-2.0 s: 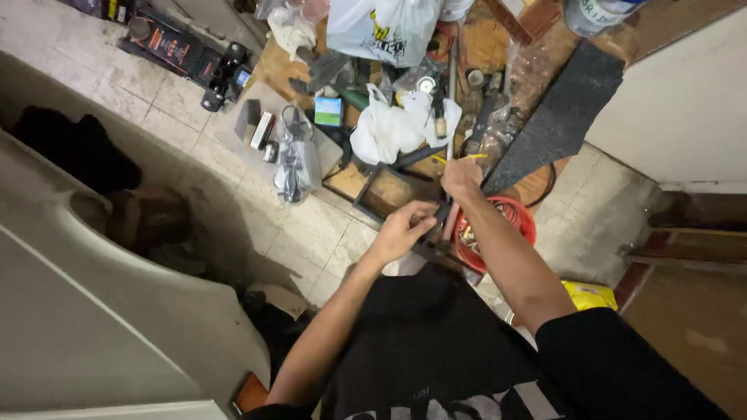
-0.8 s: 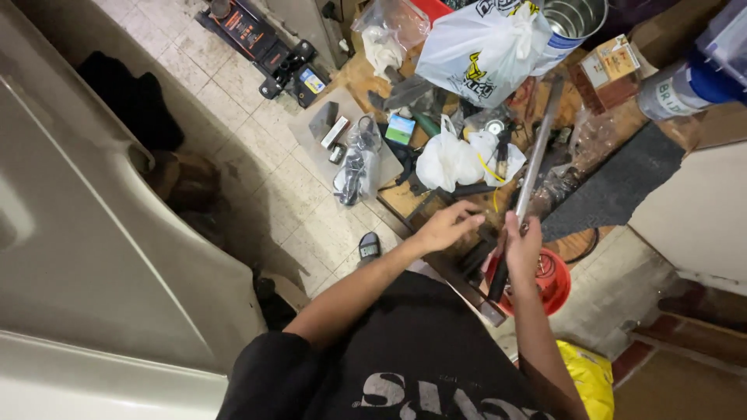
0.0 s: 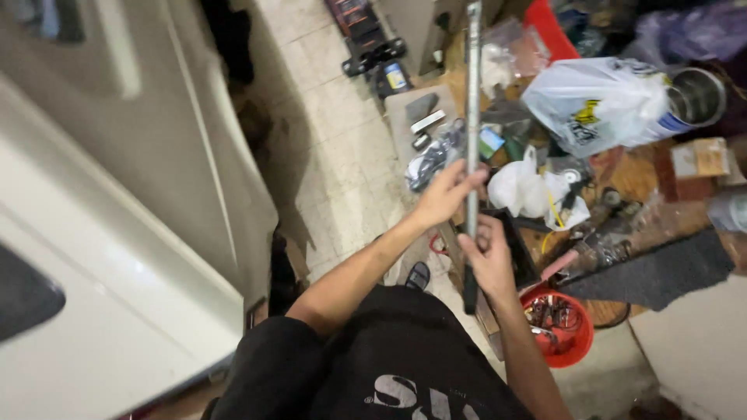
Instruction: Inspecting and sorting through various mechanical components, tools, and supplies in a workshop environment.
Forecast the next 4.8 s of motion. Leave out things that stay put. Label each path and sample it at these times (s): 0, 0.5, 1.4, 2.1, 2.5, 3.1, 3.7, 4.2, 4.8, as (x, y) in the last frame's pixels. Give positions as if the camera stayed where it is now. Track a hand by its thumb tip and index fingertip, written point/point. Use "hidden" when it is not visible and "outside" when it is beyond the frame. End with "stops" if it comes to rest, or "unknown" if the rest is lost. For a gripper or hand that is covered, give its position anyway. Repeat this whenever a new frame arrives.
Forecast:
silver metal pipe with black grip: (473, 157) (383, 202) (350, 171) (323, 44) outside outside outside (305, 22) (314, 90)
left hand: (485, 172)/(482, 178) (390, 211)/(383, 204) (362, 190)/(361, 186) (336, 58)/(339, 64) outside outside outside (287, 7)/(298, 23) (290, 78)/(296, 91)
right hand: (466, 235)/(478, 218) (404, 260)/(410, 264) (365, 232)/(369, 232) (330, 87)/(339, 87) (350, 26)/(358, 19) outside outside (304, 62)/(318, 64) (309, 103)/(310, 118)

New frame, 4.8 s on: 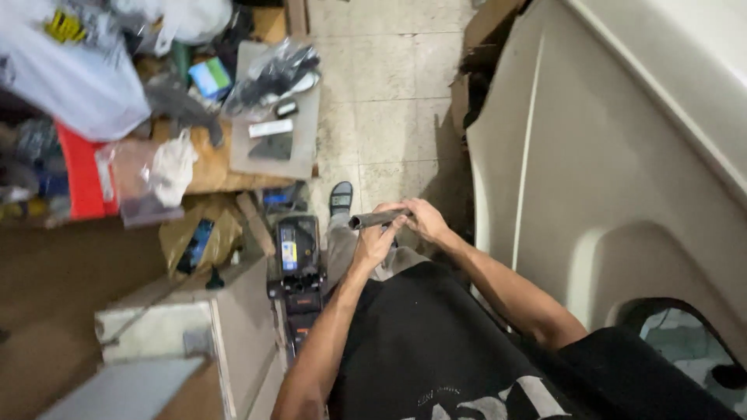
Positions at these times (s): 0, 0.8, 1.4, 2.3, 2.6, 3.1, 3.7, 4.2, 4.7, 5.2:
silver metal pipe with black grip: (383, 217) (381, 85) outside outside outside outside (229, 117) (252, 104) (249, 99) (249, 99)
dark grey rag: (184, 111) (184, 111) (184, 111) (184, 111) (184, 111) (184, 111) (184, 111) (192, 86) (137, 33) (258, 2)
left hand: (407, 215)/(405, 205) (409, 52)/(408, 51) outside outside outside outside (230, 151)/(235, 159) (196, 87)/(187, 100) (79, 7)/(75, 3) (230, 13)/(195, 32)
right hand: (392, 215)/(397, 207) (402, 108)/(399, 97) outside outside outside outside (242, 91)/(226, 91) (264, 83)/(243, 88) (224, 72)/(189, 36) outside

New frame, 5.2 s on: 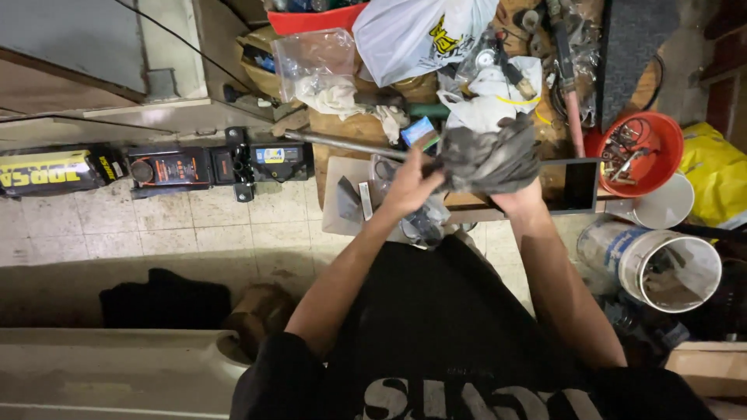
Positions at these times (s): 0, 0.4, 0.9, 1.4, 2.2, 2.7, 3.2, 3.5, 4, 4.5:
dark grey rag: (490, 157) (481, 192) (548, 240) (581, 268) (673, 266) stops
crumpled off-white rags: (329, 97) (329, 97) (329, 97) (329, 97) (329, 97) (329, 97) (329, 97) (392, 129) (408, 168) (388, 176)
left hand: (451, 175)/(438, 137) (469, 174)/(478, 166) (385, 127)/(376, 113) (687, 309)/(713, 294) (618, 249)/(608, 231) (563, 195)/(555, 179) (403, 128)/(365, 119) (395, 128)/(379, 130) (387, 129)/(361, 119) (367, 146)/(367, 144)
right hand: (489, 162)/(493, 145) (500, 207)/(499, 153) (624, 243)/(639, 238) (704, 304)/(735, 302) (666, 264)/(688, 263) (643, 194)/(649, 178) (489, 154)/(487, 142) (425, 157)/(428, 134) (418, 166)/(408, 152) (383, 171)/(385, 131)

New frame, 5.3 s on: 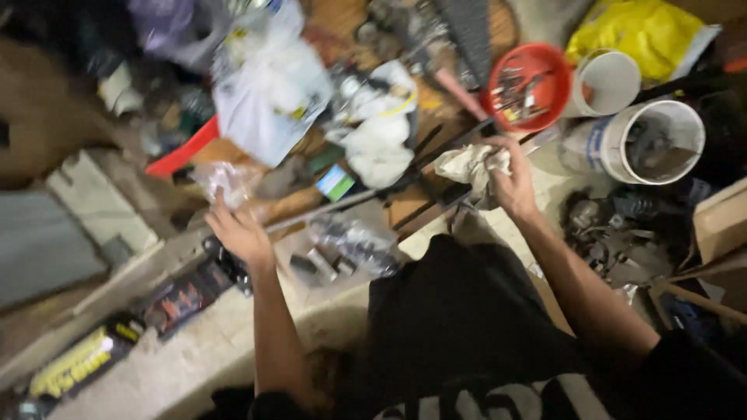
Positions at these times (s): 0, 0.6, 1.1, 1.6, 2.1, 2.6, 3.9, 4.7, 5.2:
crumpled off-white rags: (473, 168) (586, 116) (590, 93) stops
clear zip plastic bag: (228, 187) (604, 139) (648, 132) (683, 155) (657, 156) (687, 146) stops
pink and black rod: (438, 70) (438, 70) (438, 70) (438, 70) (438, 70) (438, 70) (438, 70) (441, 72) outside
left hand: (234, 211)/(220, 189) (641, 130)/(609, 128) (679, 114)/(653, 118) (703, 152)/(715, 131) (689, 127)/(669, 115) (677, 139)/(639, 133) (482, 105)/(470, 101) (412, 136)/(408, 132) (487, 102)/(476, 87)
right hand: (494, 170)/(486, 140) (661, 101)/(675, 86) (678, 97)/(661, 96) (710, 150)/(716, 147) (703, 155)/(700, 150) (683, 158)/(698, 158) (558, 71)/(548, 67) (439, 88)/(443, 65) (512, 0)/outside

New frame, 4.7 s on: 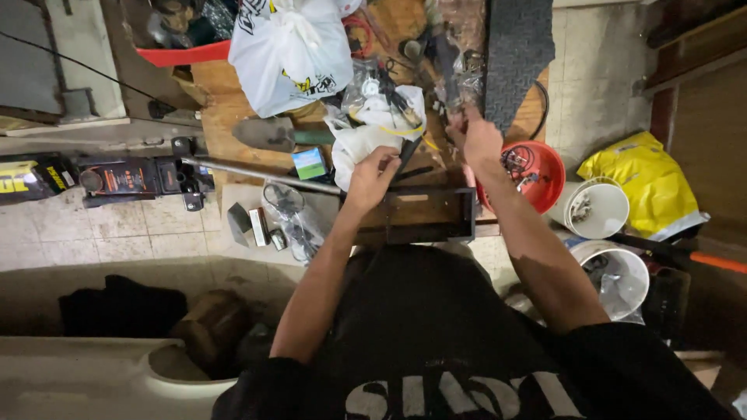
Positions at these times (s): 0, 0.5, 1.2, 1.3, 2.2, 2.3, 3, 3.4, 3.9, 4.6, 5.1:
pink and black rod: (456, 117) (557, 74) outside outside outside outside (744, 225) (719, 258) (698, 256) (704, 261) (664, 208)
left hand: (398, 158)/(397, 152) (472, 169)/(471, 151) (575, 235)/(589, 233) (583, 245)/(595, 239) (584, 259)/(574, 237) (578, 254)/(572, 230) (598, 236)/(601, 212) outside outside outside (664, 56)/(659, 97)
right hand: (448, 130)/(463, 112) (531, 98)/(531, 94) outside/(718, 86) outside/(728, 85) outside outside outside/(739, 161) outside/(679, 200) (700, 226)/(626, 195) (692, 240)/(654, 250) (632, 244)/(585, 248)

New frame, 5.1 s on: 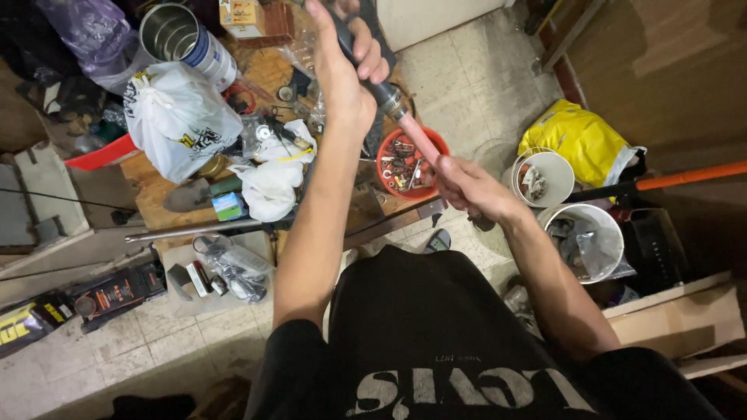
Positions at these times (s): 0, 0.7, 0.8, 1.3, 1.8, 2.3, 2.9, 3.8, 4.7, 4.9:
pink and black rod: (398, 112) (382, 112) (383, 111) (390, 117) (365, 135) (319, 174) (306, 203) (477, 109) (459, 141) (459, 141)
left hand: (313, 9)/(353, 39) (306, 4)/(341, 33) (310, 1)/(346, 31) (308, 19)/(347, 41) (288, 61)/(328, 74) (239, 128)/(278, 134) (278, 176)/(283, 170) (359, 123)/(354, 111) (388, 177)/(388, 173) (391, 166)/(385, 162)
right hand: (442, 161)/(429, 185) (430, 163)/(424, 188) (431, 166)/(424, 190) (438, 167)/(423, 188) (418, 195)/(420, 193) (400, 211)/(406, 203) (381, 233)/(397, 220) (478, 193)/(488, 196) (474, 204)/(484, 186) (479, 210)/(484, 196)

